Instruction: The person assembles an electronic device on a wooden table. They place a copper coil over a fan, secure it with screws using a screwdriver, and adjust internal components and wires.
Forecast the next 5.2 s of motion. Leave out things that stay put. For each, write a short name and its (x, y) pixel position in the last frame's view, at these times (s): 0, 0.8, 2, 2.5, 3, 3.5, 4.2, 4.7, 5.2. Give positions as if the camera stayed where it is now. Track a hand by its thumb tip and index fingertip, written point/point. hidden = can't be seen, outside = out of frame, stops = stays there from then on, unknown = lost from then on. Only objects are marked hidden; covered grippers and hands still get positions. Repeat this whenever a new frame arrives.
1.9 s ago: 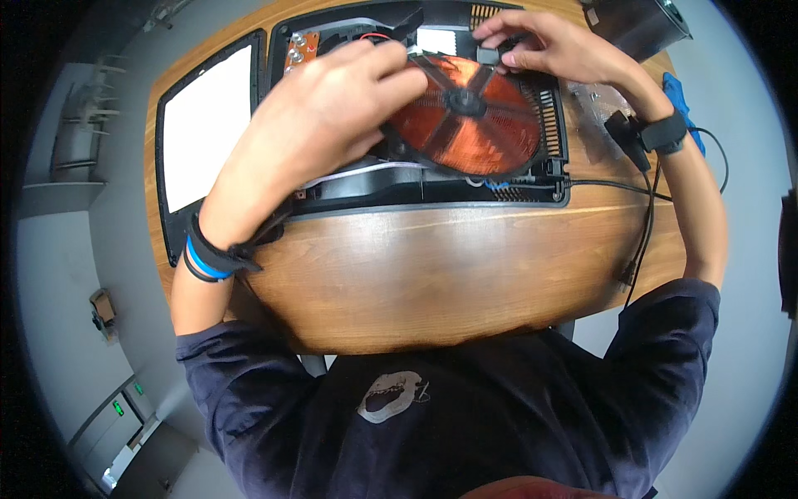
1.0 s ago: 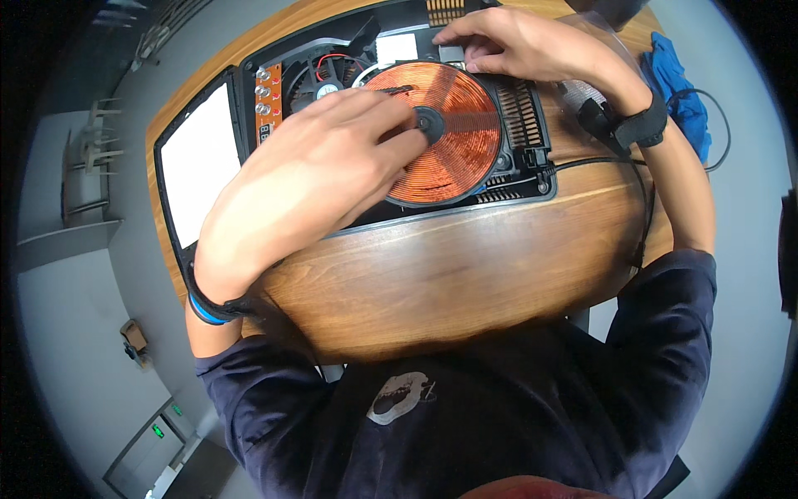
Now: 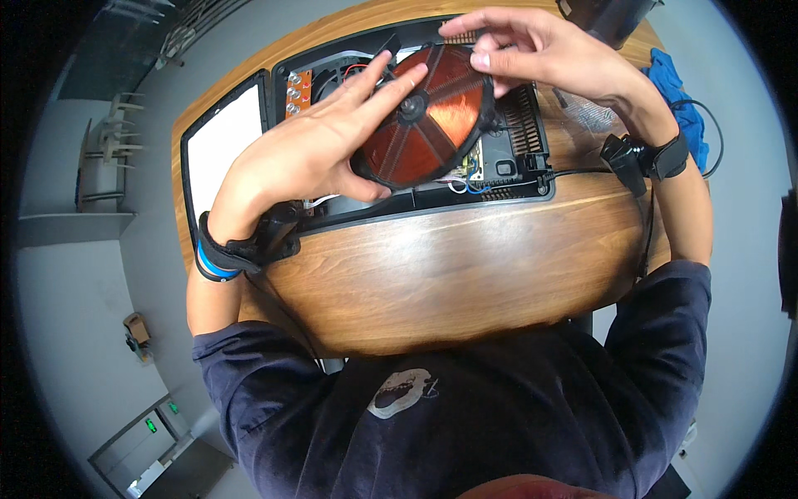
round copper induction coil: (418, 112) (382, 120) (374, 86) (413, 95) (443, 104) (421, 65) (445, 97) (439, 102) (440, 91)
left hand: (370, 193)/(424, 68) (372, 181)/(408, 72) (412, 58)/outside (420, 94)/(438, 78) (431, 153)/(466, 126) (402, 104)/(429, 80) (450, 126)/(423, 119) (462, 248)/(452, 185) (455, 231)/(453, 152)
right hand: (476, 64)/(445, 37) (440, 44)/(421, 9) (478, 84)/(452, 65) (476, 79)/(458, 59) (477, 105)/(439, 75) (481, 115)/(455, 85) (495, 104)/(471, 90) (499, 92)/(474, 66) (484, 111)/(467, 66)

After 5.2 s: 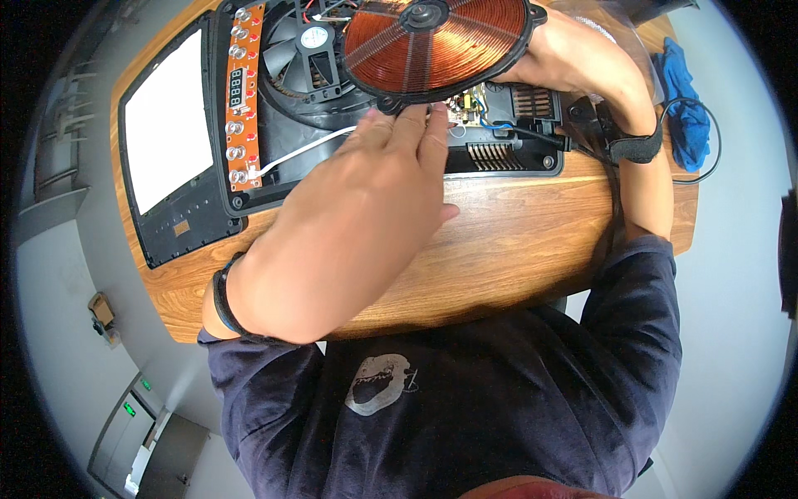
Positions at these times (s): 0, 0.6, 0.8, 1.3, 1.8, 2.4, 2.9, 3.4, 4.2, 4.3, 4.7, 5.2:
left hand: (439, 206)/(445, 108) (437, 187)/(434, 108) (438, 187)/(432, 109) (440, 187)/(437, 109) (438, 185)/(434, 113) (443, 186)/(433, 117) (430, 189)/(424, 113) (432, 187)/(425, 116) (429, 189)/(425, 121) (426, 188)/(423, 121) (430, 192)/(428, 114) (433, 191)/(427, 117)
right hand: (484, 61)/(467, 7) (481, 68)/(459, 16) (488, 71)/(460, 20) (487, 65)/(459, 23) (496, 67)/(472, 22) (606, 54)/(591, 33) (618, 84)/(610, 62) (612, 92)/(607, 73) (612, 66)/(609, 56) (613, 67)/(609, 56) stops

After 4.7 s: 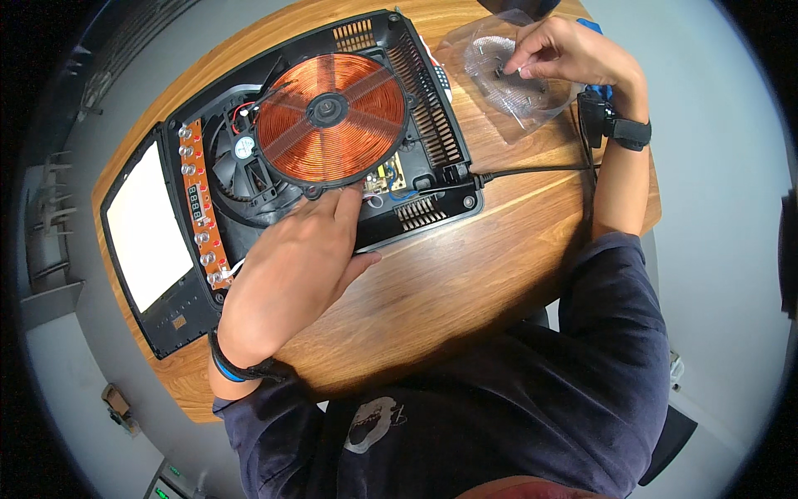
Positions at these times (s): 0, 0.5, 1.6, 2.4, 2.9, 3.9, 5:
right hand: (522, 77)/(509, 68) (518, 79)/(510, 71) (526, 70)/(522, 59) (511, 73)/(508, 64) (518, 71)/(517, 62) (518, 98)/(517, 83) (531, 111)/(523, 90)

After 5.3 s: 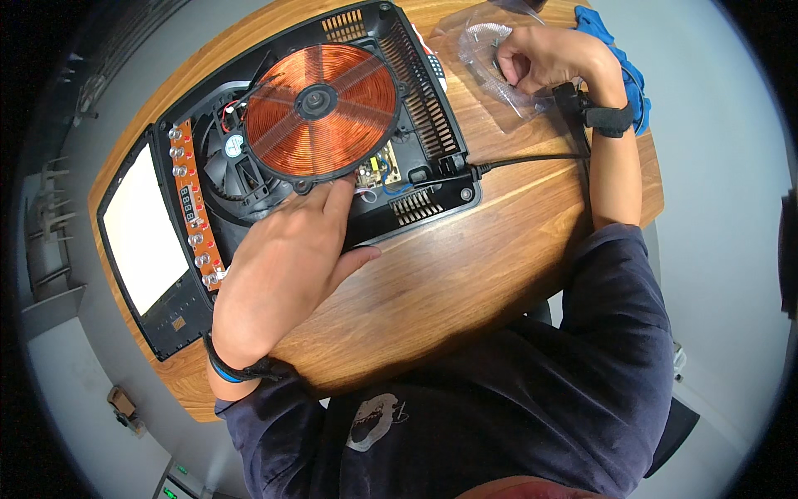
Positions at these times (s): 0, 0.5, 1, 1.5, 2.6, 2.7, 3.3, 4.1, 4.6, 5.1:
small metal screw: hidden (511, 83) (514, 63) (511, 66) hidden hidden hidden hidden hidden hidden
left hand: (368, 254)/(346, 184) (371, 252)/(344, 188) (370, 253)/(345, 191) (369, 255)/(343, 187) (375, 204)/(356, 174) (371, 196)/(354, 173) (366, 162)/(349, 151) (374, 180)/(361, 169) (378, 184)/(363, 171) (365, 174)/(351, 168)
right hand: (522, 98)/(519, 79) (522, 87)/(518, 75) (523, 67)/(519, 56) (519, 75)/(513, 64) (436, 109)/(431, 90) (427, 114)/(421, 96) (377, 170)/(387, 145) (426, 63)/(427, 42) (459, 87)/(427, 46) (459, 94)/(434, 44)

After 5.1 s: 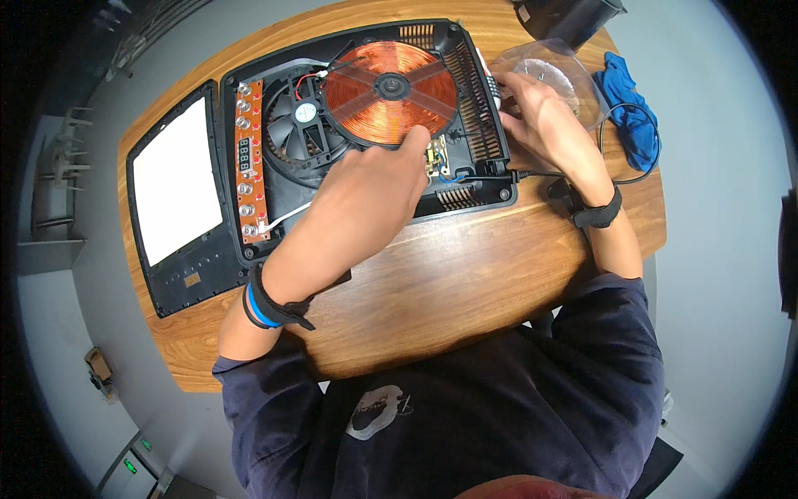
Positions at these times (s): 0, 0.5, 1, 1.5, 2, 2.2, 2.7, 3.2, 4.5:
stars-and-stripes screwdriver: (491, 82) (500, 102) (542, 88) (525, 126) (508, 137) (508, 136) (507, 135) (506, 135) (530, 148)
left hand: (422, 162)/(410, 155) (421, 160)/(406, 155) (423, 162)/(408, 158) (417, 164)/(406, 157) (417, 167)/(409, 157) (418, 167)/(408, 158) (416, 166)/(407, 159) (417, 165)/(406, 158) (421, 184)/(413, 181)
right hand: (501, 114)/(487, 68) (503, 116)/(492, 74) (547, 96)/(553, 84) (535, 136)/(528, 111) (526, 147)/(510, 120) (526, 145)/(512, 120) (522, 147)/(513, 121) (523, 152)/(512, 121) (558, 158)/(532, 131)

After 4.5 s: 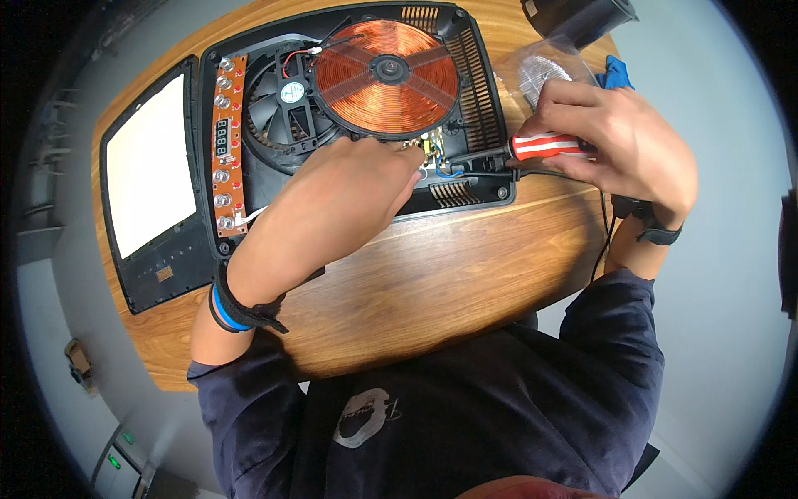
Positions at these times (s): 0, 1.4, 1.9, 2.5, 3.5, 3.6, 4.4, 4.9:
stars-and-stripes screwdriver: (535, 147) (487, 133) (498, 135) (490, 141) (495, 134) (496, 131) (491, 134) (482, 142)
left hand: (416, 177)/(406, 172) (394, 232)/(413, 161) (398, 229)/(420, 162) (399, 228)/(423, 166) (398, 224)/(417, 169) stops
right hand: (564, 160)/(541, 131) (525, 143)/(505, 94) (532, 160)/(526, 88) (514, 152)/(518, 92) (535, 178)/(524, 98) (535, 159)/(522, 93) (525, 161)/(511, 85) (519, 177)/(513, 95)

